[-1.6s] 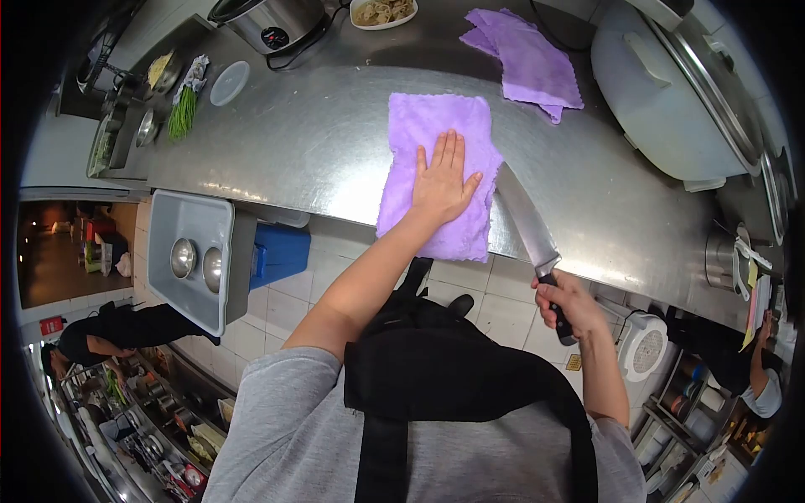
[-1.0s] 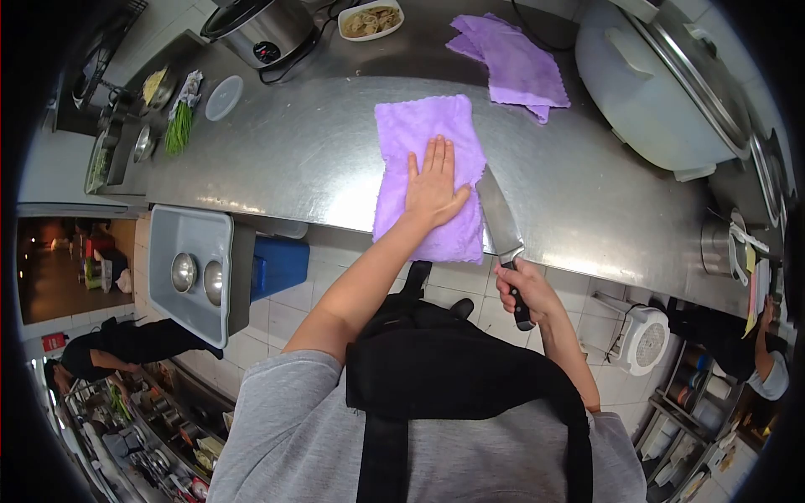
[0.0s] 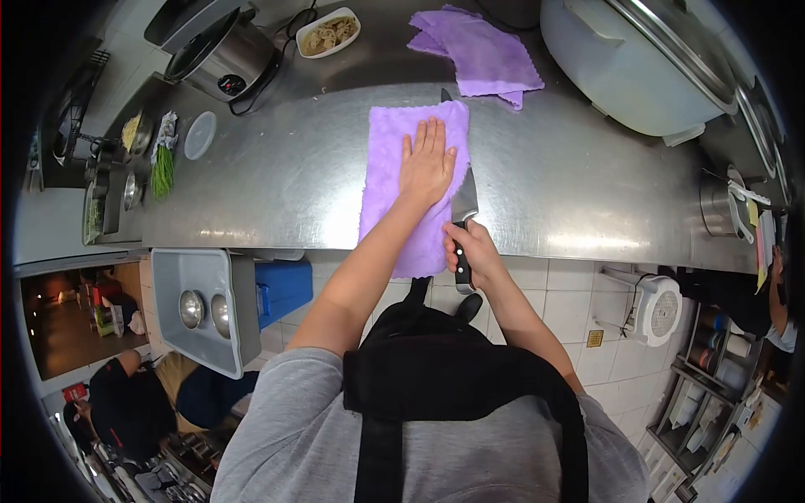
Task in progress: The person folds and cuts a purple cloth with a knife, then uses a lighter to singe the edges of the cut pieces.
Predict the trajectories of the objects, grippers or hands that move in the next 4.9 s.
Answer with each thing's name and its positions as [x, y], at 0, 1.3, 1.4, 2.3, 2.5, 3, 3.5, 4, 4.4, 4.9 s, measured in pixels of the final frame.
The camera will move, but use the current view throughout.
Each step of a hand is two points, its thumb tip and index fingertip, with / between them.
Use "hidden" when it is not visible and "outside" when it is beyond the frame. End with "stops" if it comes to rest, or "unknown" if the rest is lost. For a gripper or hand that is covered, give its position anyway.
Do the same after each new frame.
black-handled chef's knife: [464, 204] [470, 136] [461, 110] [564, 139] [574, 154] [571, 158] [568, 185] [589, 394] [556, 493] outside
purple cloth: [414, 186] [423, 188] [423, 189] [423, 172] [422, 168] [424, 151] [453, 139] [458, 126] stops
left hand: [451, 151]/[438, 123] [455, 154]/[439, 121] [456, 154]/[440, 120] [443, 120]/[419, 91] [422, 101]/[407, 73] [409, 65]/[404, 54] [506, 93]/[515, 68] [611, 353]/[613, 347] [612, 397]/[614, 375] [580, 475]/[578, 474]
right hand: [447, 226]/[451, 234] [469, 167]/[476, 176] [457, 137]/[465, 145] [574, 187]/[584, 188] [585, 199]/[594, 198] [581, 203]/[592, 199] [560, 229]/[573, 219] [555, 417]/[566, 406] [536, 494]/[544, 495] outside

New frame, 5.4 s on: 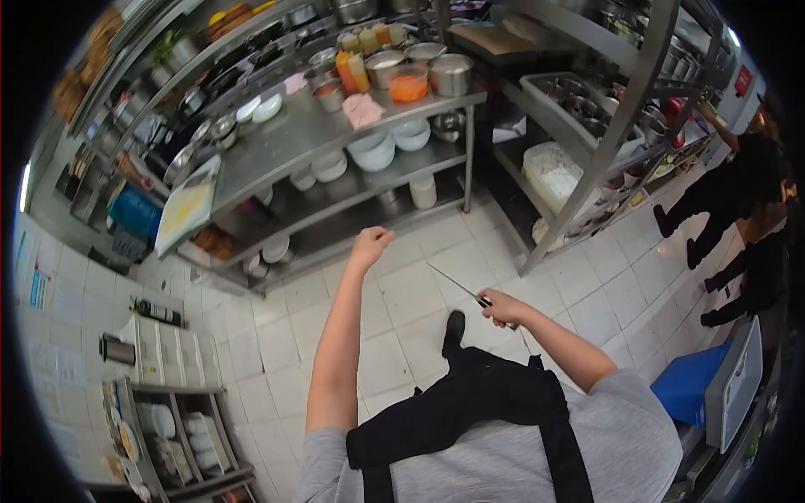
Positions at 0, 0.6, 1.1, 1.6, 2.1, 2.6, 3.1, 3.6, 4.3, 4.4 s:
black-handled chef's knife: [468, 290] [499, 191] [502, 172] [511, 200] [509, 220] [524, 204] [497, 256] [461, 296] [472, 281] [468, 271]
left hand: [392, 234]/[388, 239] [506, 80]/[508, 80] [537, 89]/[538, 88] [498, 87]/[497, 81] [520, 79]/[520, 75] [564, 114]/[566, 104] [549, 164]/[554, 159] [507, 211]/[509, 220] [527, 221]/[528, 226] [521, 214]/[521, 219]
right hand: [485, 315]/[478, 299] [505, 219]/[508, 209] [492, 189]/[502, 183] [515, 211]/[512, 199] [510, 247]/[515, 237] [499, 221]/[503, 228] [466, 269]/[474, 276] [419, 310]/[435, 309] [414, 308]/[443, 305] [412, 304]/[442, 297]

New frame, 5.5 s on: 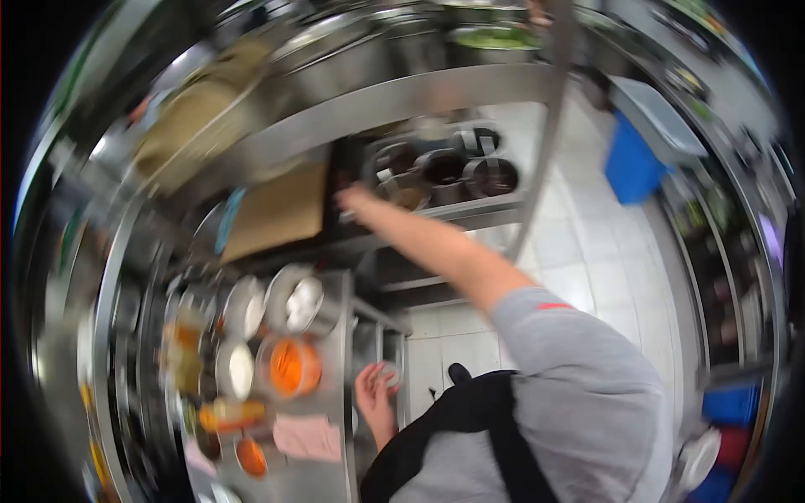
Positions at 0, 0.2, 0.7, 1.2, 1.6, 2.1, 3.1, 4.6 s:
orange rag: hidden hidden hidden hidden hidden hidden [761, 195] [785, 218]
left hand: [381, 378]/[372, 364] [398, 347]/[391, 335] [569, 300]/[571, 292] [711, 291]/[711, 286] [721, 234]/[721, 232] [739, 198]/[738, 197] [754, 210]/[755, 206] [773, 257]/[779, 255]
right hand: [333, 191]/[334, 195] [327, 192]/[331, 194] [639, 335]/[632, 326] [718, 338]/[715, 329] [750, 267]/[749, 262] [774, 224]/[773, 222] unknown

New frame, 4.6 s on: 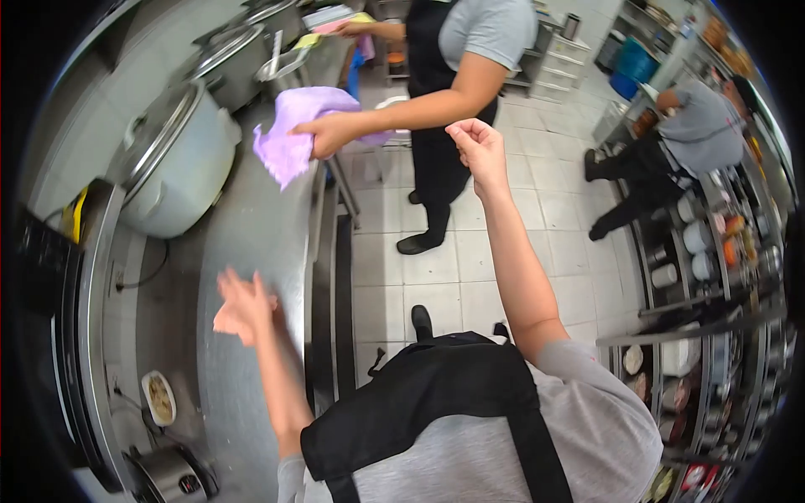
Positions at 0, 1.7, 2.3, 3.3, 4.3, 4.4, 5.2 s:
orange rag: [237, 317] hidden hidden [250, 440] stops
yellow long-neck lighter: hidden hidden hidden hidden [469, 206] [392, 171] [227, 239]

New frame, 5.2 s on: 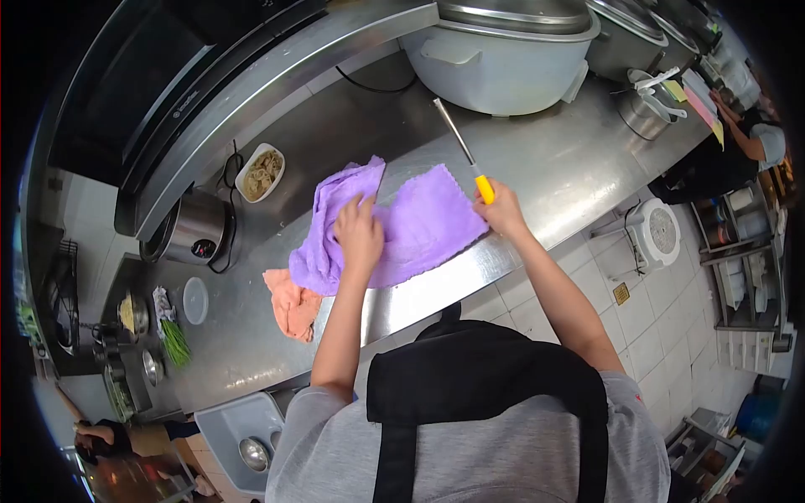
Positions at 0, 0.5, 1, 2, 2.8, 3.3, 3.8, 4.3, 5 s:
purple cloth: [428, 224] [429, 228] [431, 236] [439, 218] [455, 212] [635, 172] [546, 170] [528, 218] [520, 211]
purple cloth piece: hidden hidden hidden hidden [493, 257] [425, 258] [392, 258] stops
yellow long-neck lighter: [475, 171] [462, 161] [462, 171] [504, 175] [558, 134] [694, 126] [665, 139] [626, 264] [597, 181]
left hand: [374, 224]/[375, 205] [439, 190]/[456, 176] [443, 187]/[442, 184] [471, 213]/[473, 210] [485, 151]/[491, 140] [428, 228]/[405, 201] [497, 189]/[470, 171] [490, 261]/[479, 229] [536, 199]/[536, 174]
right hand: [476, 204]/[477, 192] [477, 194]/[478, 181] [461, 203]/[465, 198] [491, 205]/[494, 200] [510, 171]/[521, 164] [661, 128]/[665, 113] [639, 153]/[643, 151] [617, 288]/[621, 277] [592, 205]/[599, 198]

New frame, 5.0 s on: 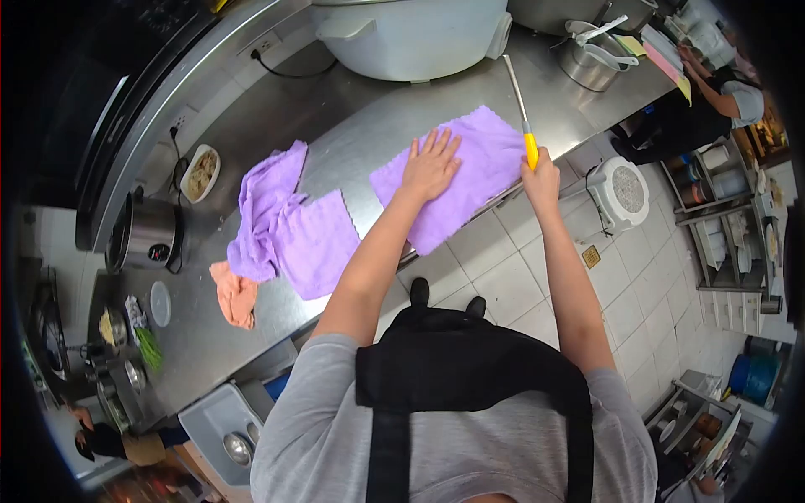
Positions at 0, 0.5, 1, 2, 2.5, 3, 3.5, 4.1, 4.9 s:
yellow long-neck lighter: [527, 133] [566, 195] [490, 296] [452, 332] [450, 329] [451, 324] [489, 372] outside hidden
left hand: [456, 160]/[456, 134] [400, 186]/[402, 162] [377, 246]/[382, 233] [356, 249]/[363, 241] [361, 268]/[363, 260] [366, 269]/[368, 263] [423, 282]/[427, 263] [622, 467]/[633, 465] unknown
right hand: [523, 160]/[532, 151] [553, 233]/[563, 211] [497, 342]/[496, 312] [455, 366]/[462, 354] [454, 362]/[459, 350] [452, 359]/[456, 347] [479, 398]/[495, 378] outside outside

